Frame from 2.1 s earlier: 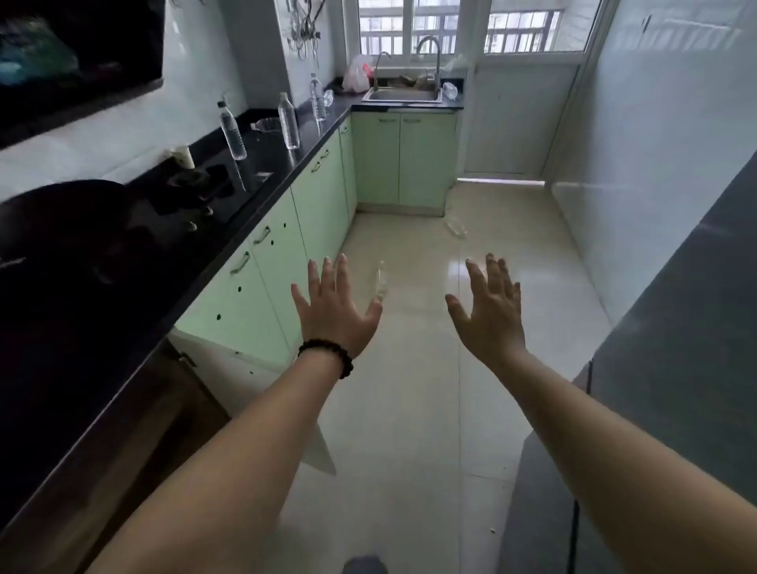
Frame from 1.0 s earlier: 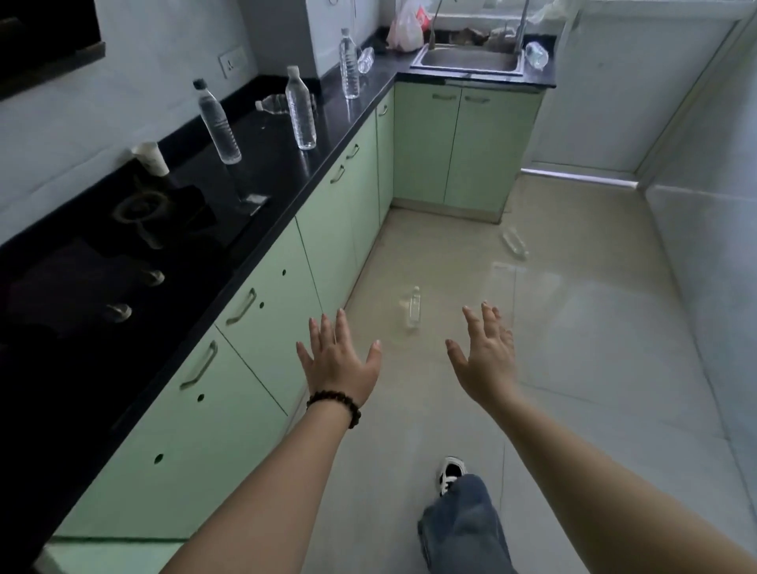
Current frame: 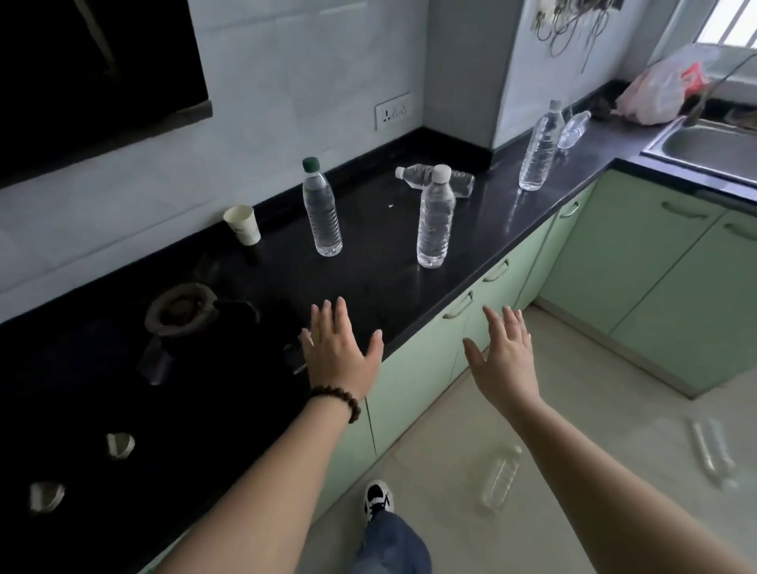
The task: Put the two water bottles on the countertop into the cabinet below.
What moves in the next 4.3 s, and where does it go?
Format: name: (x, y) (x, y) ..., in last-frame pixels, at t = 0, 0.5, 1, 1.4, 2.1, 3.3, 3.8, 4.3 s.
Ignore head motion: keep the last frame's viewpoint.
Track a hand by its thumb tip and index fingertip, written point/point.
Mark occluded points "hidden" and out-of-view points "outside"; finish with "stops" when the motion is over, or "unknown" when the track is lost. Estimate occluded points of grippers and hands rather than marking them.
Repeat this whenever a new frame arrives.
clear water bottle with green cap: (322, 211) (322, 211) (322, 211) (323, 218) (238, 309) hidden hidden hidden
clear water bottle with white cap: (435, 219) (435, 219) (426, 208) (399, 203) (310, 273) hidden hidden hidden
left hand: (375, 330)/(337, 298) (364, 243)/(338, 230) (351, 201)/(294, 192) (344, 213)/(318, 211) (269, 292)/(231, 299) unknown
right hand: (467, 335)/(489, 303) (410, 231)/(468, 198) (410, 216)/(437, 194) (397, 220)/(409, 192) (303, 294)/(304, 256) unknown

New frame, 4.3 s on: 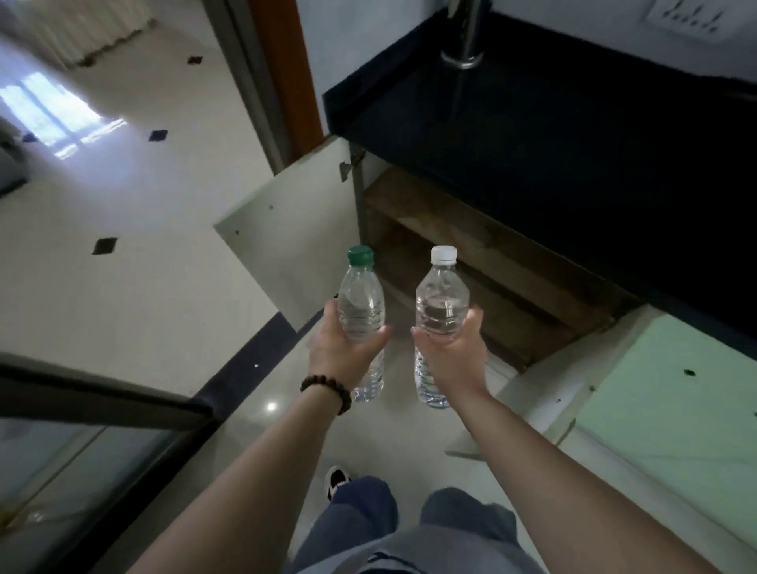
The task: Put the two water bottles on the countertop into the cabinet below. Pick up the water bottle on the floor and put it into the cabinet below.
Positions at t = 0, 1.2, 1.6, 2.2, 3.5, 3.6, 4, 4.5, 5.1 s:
clear water bottle with green cap: (362, 320) (436, 231) (451, 213) (450, 215) hidden hidden hidden hidden hidden
clear water bottle with white cap: (440, 324) (462, 240) (464, 224) (463, 222) hidden hidden hidden hidden hidden
left hand: (392, 328)/(359, 303) (448, 233)/(433, 221) (454, 226)/(454, 211) (453, 227)/(452, 207) (577, 478)/(631, 445) (612, 553)/(671, 523) outside outside outside
right hand: (414, 329)/(450, 316) (448, 233)/(471, 232) (460, 222)/(471, 210) (458, 223)/(475, 216) (565, 567)/outside outside outside outside outside

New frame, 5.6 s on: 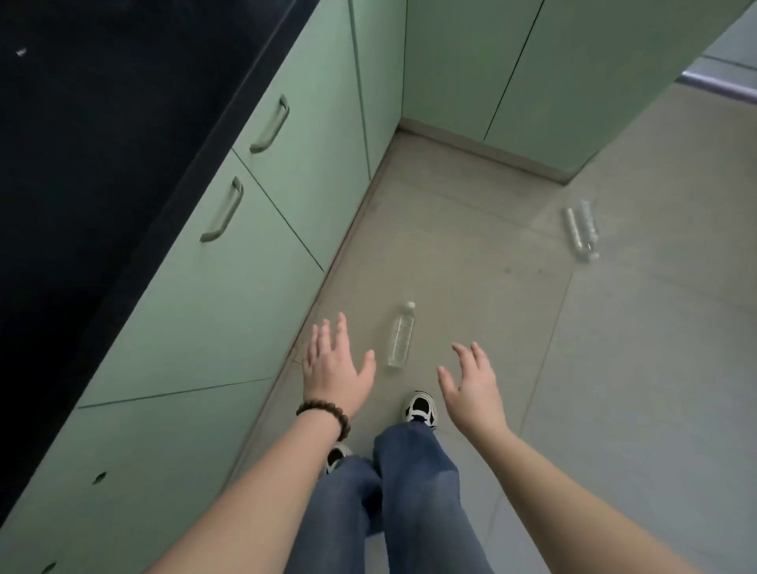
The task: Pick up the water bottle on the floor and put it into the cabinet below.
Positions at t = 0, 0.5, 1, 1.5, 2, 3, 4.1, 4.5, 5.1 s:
clear water bottle with white cap: (401, 336) (401, 336) (404, 336) (416, 264) (449, 133) outside outside (156, 494) outside
clear water bottle with white cap: outside outside outside outside outside outside (150, 113) outside outside
left hand: (369, 346)/(335, 310) (366, 312)/(346, 292) (358, 323)/(342, 306) (367, 260)/(344, 237) (347, 118)/(288, 81) outside (118, 2)/(56, 41) outside outside
right hand: (442, 367)/(456, 343) (395, 326)/(418, 315) (395, 323)/(417, 316) (402, 254)/(438, 233) (420, 116)/(478, 51) outside outside outside outside

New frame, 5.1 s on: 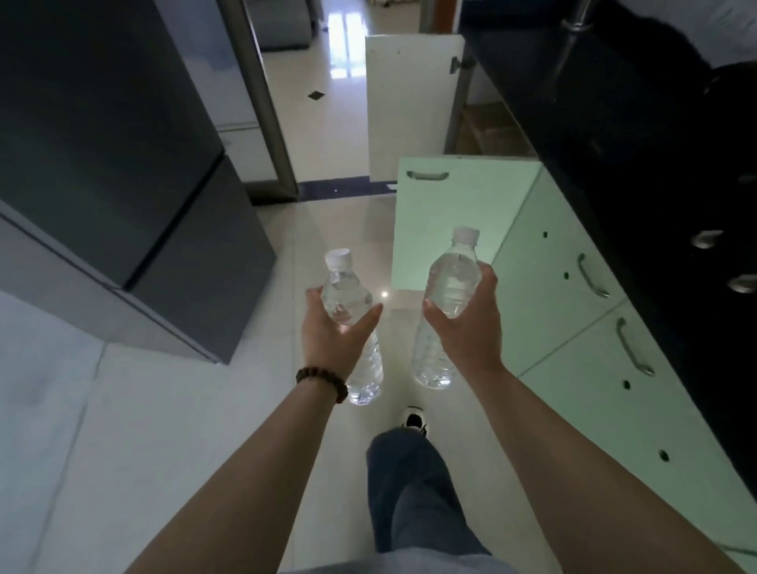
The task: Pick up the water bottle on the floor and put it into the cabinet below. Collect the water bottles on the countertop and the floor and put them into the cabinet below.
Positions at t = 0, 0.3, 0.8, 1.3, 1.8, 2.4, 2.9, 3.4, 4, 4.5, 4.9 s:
clear water bottle with white cap: (447, 309) (428, 180) (375, 105) (385, 81) (441, 102) (473, 150) (513, 155) (513, 158) (498, 148) (498, 148) hidden
clear water bottle with white cap: (352, 325) (351, 205) (322, 120) (351, 73) (414, 67) (452, 112) (486, 117) (485, 113) (475, 72) (475, 72) hidden
left hand: (380, 307)/(341, 294) (373, 179)/(340, 170) (337, 98)/(314, 94) (366, 59)/(355, 51) (430, 68)/(427, 61) (466, 116)/(463, 112) (504, 111)/(505, 113) (494, 128)/(509, 120) (473, 120)/(490, 113) (452, 75)/(474, 75) (415, 94)/(446, 101)
right hand: (423, 300)/(473, 264) (407, 174)/(447, 141) (358, 99)/(389, 75) (372, 69)/(408, 60) (436, 87)/(465, 88) (469, 139)/(488, 141) (515, 135)/(527, 144) (509, 144)/(523, 149) (479, 121)/(501, 121) (454, 82)/(474, 94) (398, 115)/(403, 134)

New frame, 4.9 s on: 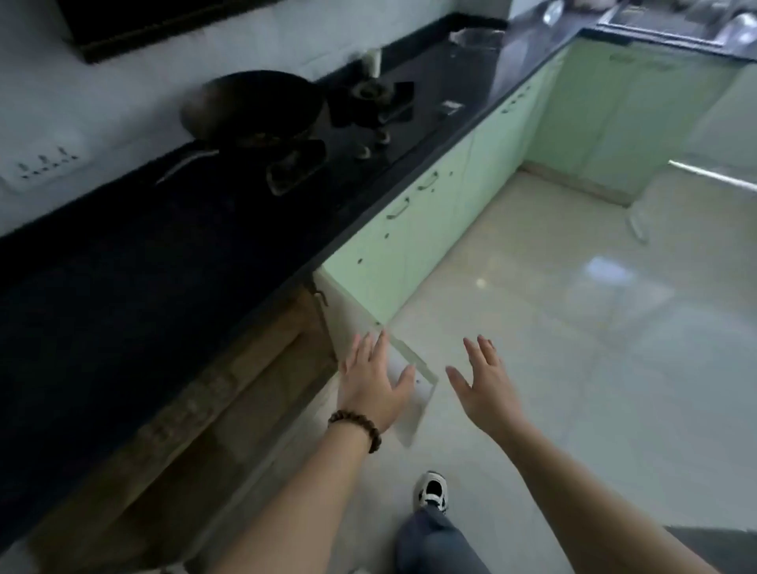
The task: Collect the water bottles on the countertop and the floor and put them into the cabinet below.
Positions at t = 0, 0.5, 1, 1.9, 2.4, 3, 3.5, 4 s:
left hand: (409, 360)/(382, 325) (599, 290)/(572, 258) (654, 207)/(627, 183) (605, 73)/(584, 64) (566, 38)/(546, 34) (513, 31)/(493, 27) (505, 44)/(501, 44) (498, 33)/(471, 32)
right hand: (449, 363)/(469, 334) (636, 317)/(661, 305) (691, 232)/(708, 224) (626, 82)/(634, 77) (592, 39)/(593, 33) (536, 26)/(536, 21) (518, 32)/(515, 27) (516, 29)/(512, 24)

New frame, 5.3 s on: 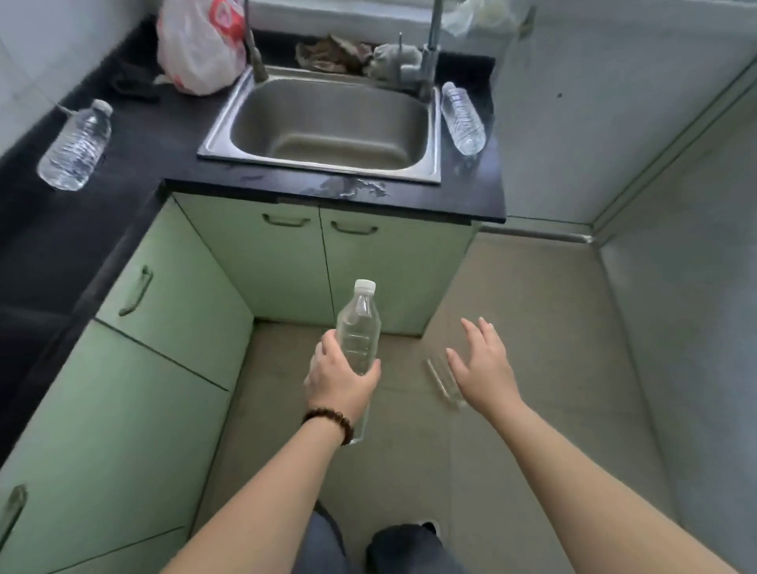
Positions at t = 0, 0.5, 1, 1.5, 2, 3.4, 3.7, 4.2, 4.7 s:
clear water bottle with white cap: (356, 357) (401, 352) (411, 374) (406, 388) (408, 389) (424, 466) outside hidden hidden
clear water bottle with white cap: (446, 381) (446, 381) (446, 381) (448, 378) (450, 373) (495, 406) (471, 563) outside hidden
left hand: (377, 357)/(340, 335) (420, 351)/(387, 331) (424, 373)/(404, 361) (419, 387)/(402, 379) (420, 388)/(405, 379) (449, 450)/(415, 462) outside unknown
right hand: (449, 347)/(466, 318) (490, 345)/(500, 328) (442, 372)/(456, 356) (450, 378)/(435, 366) (435, 372)/(461, 357) (482, 421)/(487, 349) outside/(436, 493) outside unknown

